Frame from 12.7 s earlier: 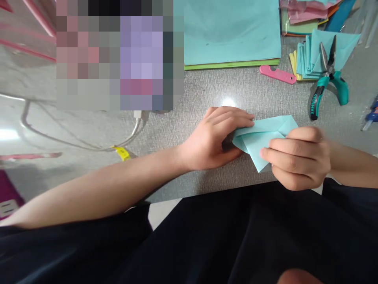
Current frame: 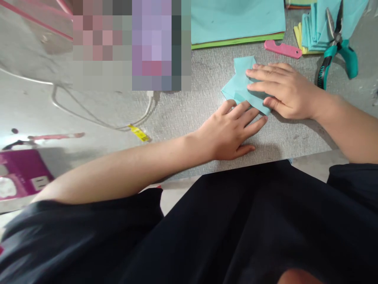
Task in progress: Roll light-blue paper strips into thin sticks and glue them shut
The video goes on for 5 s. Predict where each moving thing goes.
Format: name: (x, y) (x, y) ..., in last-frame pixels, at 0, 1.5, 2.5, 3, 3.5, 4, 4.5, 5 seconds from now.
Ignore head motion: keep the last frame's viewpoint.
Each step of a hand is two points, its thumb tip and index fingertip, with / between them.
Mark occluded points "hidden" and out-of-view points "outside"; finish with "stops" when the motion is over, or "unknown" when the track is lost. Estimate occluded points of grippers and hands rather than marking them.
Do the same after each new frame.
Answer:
folded light-blue paper: (245, 85) (243, 79) (240, 73) (241, 70) (240, 70) (246, 67) (242, 60) (243, 60)
left hand: (249, 143)/(265, 120) (248, 115)/(249, 119) (241, 95)/(244, 98) (236, 95)/(238, 92) (244, 104)/(252, 103) (235, 117)/(253, 93) (238, 118)/(251, 85) (243, 116)/(248, 77)
right hand: (260, 105)/(241, 92) (248, 105)/(260, 98) (253, 102)/(259, 100) (251, 102)/(245, 105) (252, 99)/(246, 99) (257, 99)/(252, 101) (261, 106)/(244, 95) (262, 106)/(247, 93)

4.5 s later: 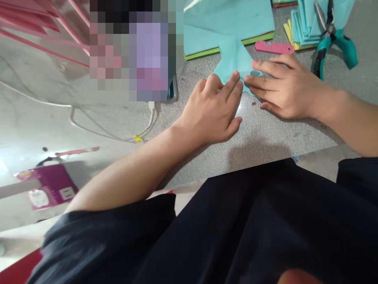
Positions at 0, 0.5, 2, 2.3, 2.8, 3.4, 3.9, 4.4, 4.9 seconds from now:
folded light-blue paper: (234, 63) (235, 63) (235, 64) (232, 59) (245, 96) (246, 95) (242, 83) (243, 84) (243, 93)
left hand: (236, 119)/(247, 86) (241, 118)/(242, 78) (241, 116)/(240, 81) (242, 118)/(238, 82) (224, 98)/(243, 89) (229, 109)/(243, 84) (230, 94)/(222, 101) (232, 96)/(213, 72) (231, 98)/(231, 97)
right hand: (258, 106)/(240, 97) (259, 105)/(243, 94) (245, 110)/(229, 78) (237, 105)/(216, 70) (259, 118)/(252, 104) (261, 89)/(265, 91) (252, 103)/(258, 89) (253, 96)/(259, 71) (257, 95)/(254, 96)

